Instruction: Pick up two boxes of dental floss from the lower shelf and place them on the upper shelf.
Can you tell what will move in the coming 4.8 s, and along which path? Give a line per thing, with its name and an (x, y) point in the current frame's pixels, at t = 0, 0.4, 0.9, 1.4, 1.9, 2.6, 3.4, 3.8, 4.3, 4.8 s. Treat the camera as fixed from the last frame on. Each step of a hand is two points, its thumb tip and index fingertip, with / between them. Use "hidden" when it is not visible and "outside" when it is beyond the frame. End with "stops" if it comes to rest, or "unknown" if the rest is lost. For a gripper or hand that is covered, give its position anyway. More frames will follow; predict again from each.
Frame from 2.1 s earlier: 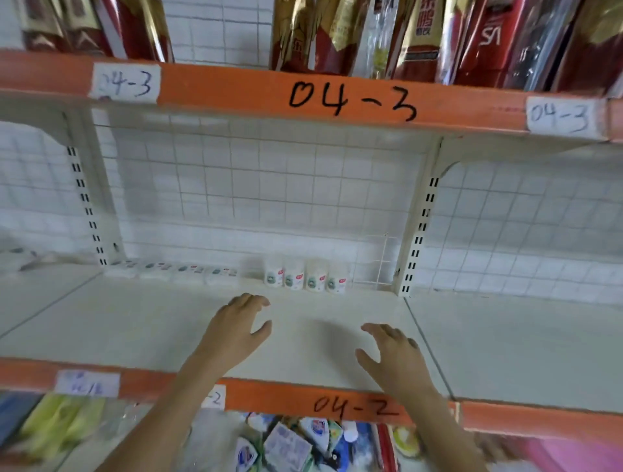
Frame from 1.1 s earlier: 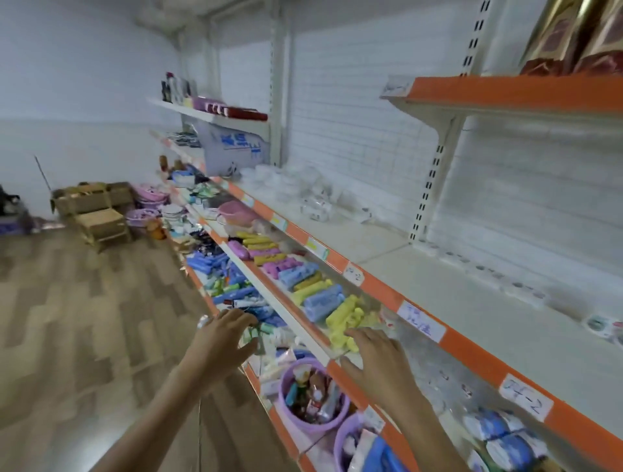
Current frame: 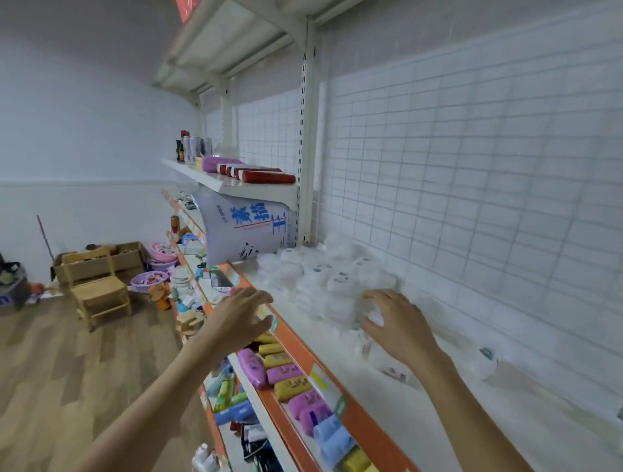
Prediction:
clear dental floss box: hidden hidden hidden (314, 262) (322, 242) (323, 241) (332, 254) (362, 283) outside outside
clear dental floss box: hidden (362, 261) (362, 261) (359, 261) (354, 252) (356, 251) (360, 262) (402, 328) outside hidden
left hand: (273, 311)/(274, 294) (295, 269)/(296, 257) (310, 263)/(325, 247) (310, 278)/(333, 259) (322, 259)/(329, 235) (323, 255)/(335, 237) (325, 264)/(346, 239) (349, 294)/(380, 257) outside outside
right hand: (360, 314)/(361, 291) (347, 272)/(351, 257) (344, 256)/(356, 249) (348, 263)/(362, 256) (349, 260)/(355, 239) (351, 260)/(360, 233) (355, 274)/(369, 247) (390, 352)/(424, 313) outside unknown

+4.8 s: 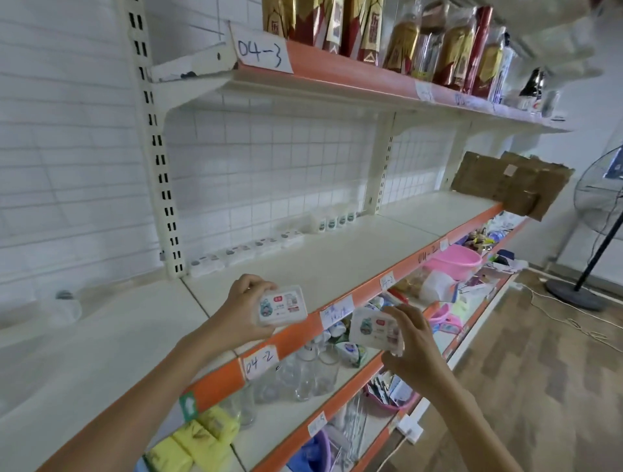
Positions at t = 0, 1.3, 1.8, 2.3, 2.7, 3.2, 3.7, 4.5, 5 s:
clear dental floss box: (281, 306) (215, 277) stops
clear dental floss box: (377, 330) (249, 264) stops
left hand: (280, 328)/(278, 285) (228, 285)/(197, 272) (233, 276)/(201, 274) (221, 281)/(197, 271) (210, 287)/(201, 273) (211, 287)/(199, 273) (244, 291)/(227, 291) outside unknown
right hand: (383, 353)/(383, 305) (265, 271)/(249, 253) (266, 267)/(261, 256) (265, 265)/(257, 260) (265, 266)/(260, 260) (262, 268)/(259, 256) (317, 275)/(308, 262) outside/(274, 467) outside

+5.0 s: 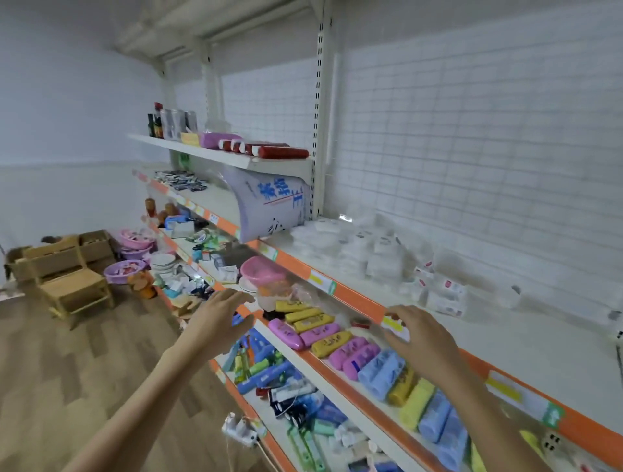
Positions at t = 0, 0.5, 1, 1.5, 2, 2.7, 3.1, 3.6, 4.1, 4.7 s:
clear dental floss box: hidden (332, 227) (332, 227) (335, 227) (332, 207) (331, 210) (343, 213) (394, 238) (511, 370) outside
clear dental floss box: hidden hidden hidden hidden (351, 210) (363, 212) (377, 217) (444, 280) outside outside
left hand: (253, 310)/(255, 292) (285, 244)/(287, 235) (323, 224)/(322, 210) (328, 229)/(335, 219) (327, 214)/(331, 199) (324, 216)/(331, 199) (336, 219)/(342, 200) (381, 243)/(395, 222) (483, 372)/(512, 339) outside
right hand: (384, 326)/(382, 308) (365, 248)/(367, 238) (346, 224)/(346, 217) (339, 240)/(345, 229) (353, 205)/(358, 209) (354, 224)/(366, 208) (373, 227)/(385, 205) (433, 295)/(460, 269) outside outside

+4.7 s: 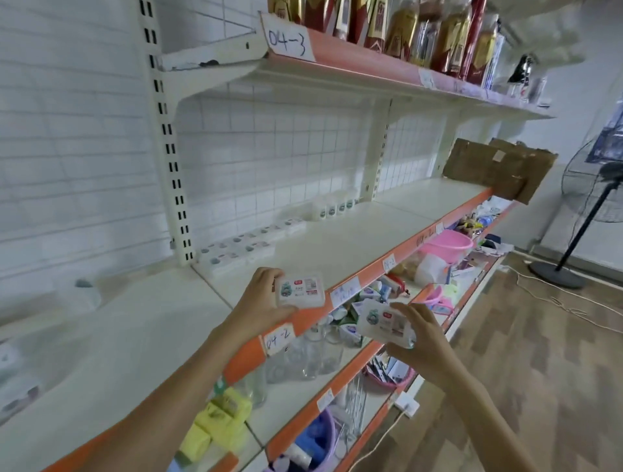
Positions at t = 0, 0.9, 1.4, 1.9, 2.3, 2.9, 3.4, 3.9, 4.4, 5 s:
clear dental floss box: (300, 290) (290, 230) (286, 237) (286, 237) (286, 237) (286, 237) (286, 237) (286, 237) (286, 237) hidden
clear dental floss box: (386, 324) (326, 221) (306, 230) (305, 229) (306, 230) (306, 229) (308, 229) (308, 229) (308, 229) hidden
left hand: (298, 308)/(285, 272) (301, 233)/(274, 224) (295, 238)/(271, 235) (283, 237)/(232, 232) (258, 256)/(218, 259) (261, 255)/(220, 259) (265, 254)/(228, 248) (313, 287)/(293, 284) outside unknown
right hand: (389, 347)/(390, 302) (333, 231)/(322, 212) (314, 238)/(307, 225) (312, 236)/(307, 225) (314, 237)/(308, 226) (310, 237)/(308, 227) (319, 234)/(314, 215) (378, 250)/(367, 238) (396, 349)/(371, 337) outside

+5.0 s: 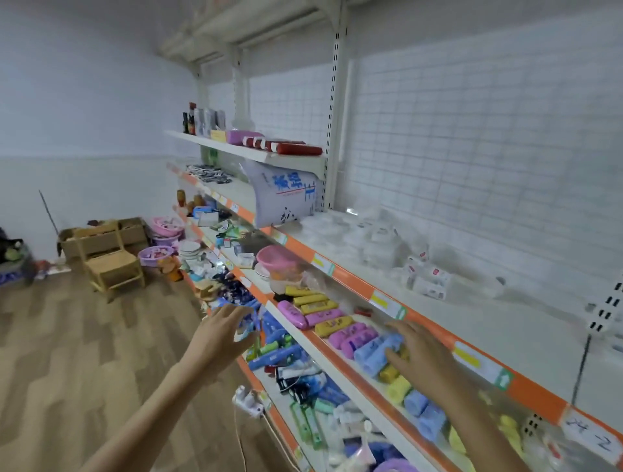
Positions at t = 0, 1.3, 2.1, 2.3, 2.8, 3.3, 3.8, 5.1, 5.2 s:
clear dental floss box: hidden hidden hidden (352, 218) (345, 199) (342, 202) (351, 203) outside outside
clear dental floss box: hidden hidden hidden (372, 215) (371, 205) (374, 202) (396, 210) outside outside
left hand: (257, 329)/(253, 305) (342, 213)/(347, 203) (351, 222)/(358, 214) (353, 210)/(357, 208) (346, 197)/(349, 195) (338, 209)/(344, 194) (346, 209)/(352, 193) (619, 430)/outside outside
right hand: (385, 345)/(384, 319) (377, 225)/(374, 218) (360, 226)/(374, 220) (369, 205)/(376, 213) (371, 201)/(376, 198) (368, 214)/(377, 198) (391, 219)/(402, 199) outside outside

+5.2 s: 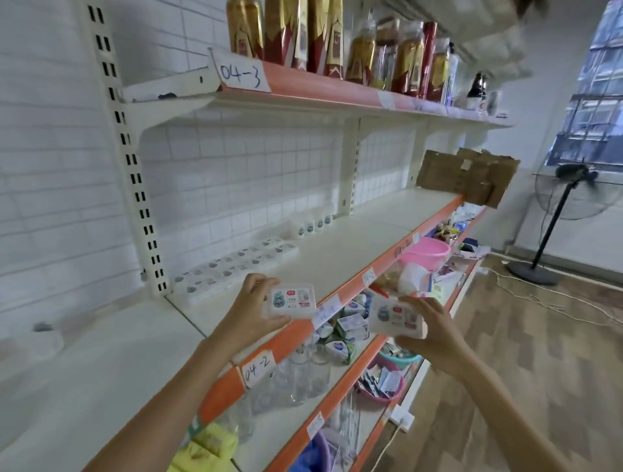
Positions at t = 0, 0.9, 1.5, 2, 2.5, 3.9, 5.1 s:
clear dental floss box: (290, 301) (278, 252) (277, 270) (276, 267) (278, 266) hidden hidden
clear dental floss box: (396, 317) (329, 237) (301, 255) (299, 255) (300, 254) hidden hidden
left hand: (290, 315)/(280, 278) (282, 262)/(264, 240) (283, 275)/(259, 264) (280, 273)/(259, 265) (284, 271)/(258, 261) outside unknown
right hand: (398, 342)/(398, 296) (333, 249)/(326, 227) (310, 262)/(297, 242) (308, 261)/(299, 248) (308, 262)/(299, 245) outside outside

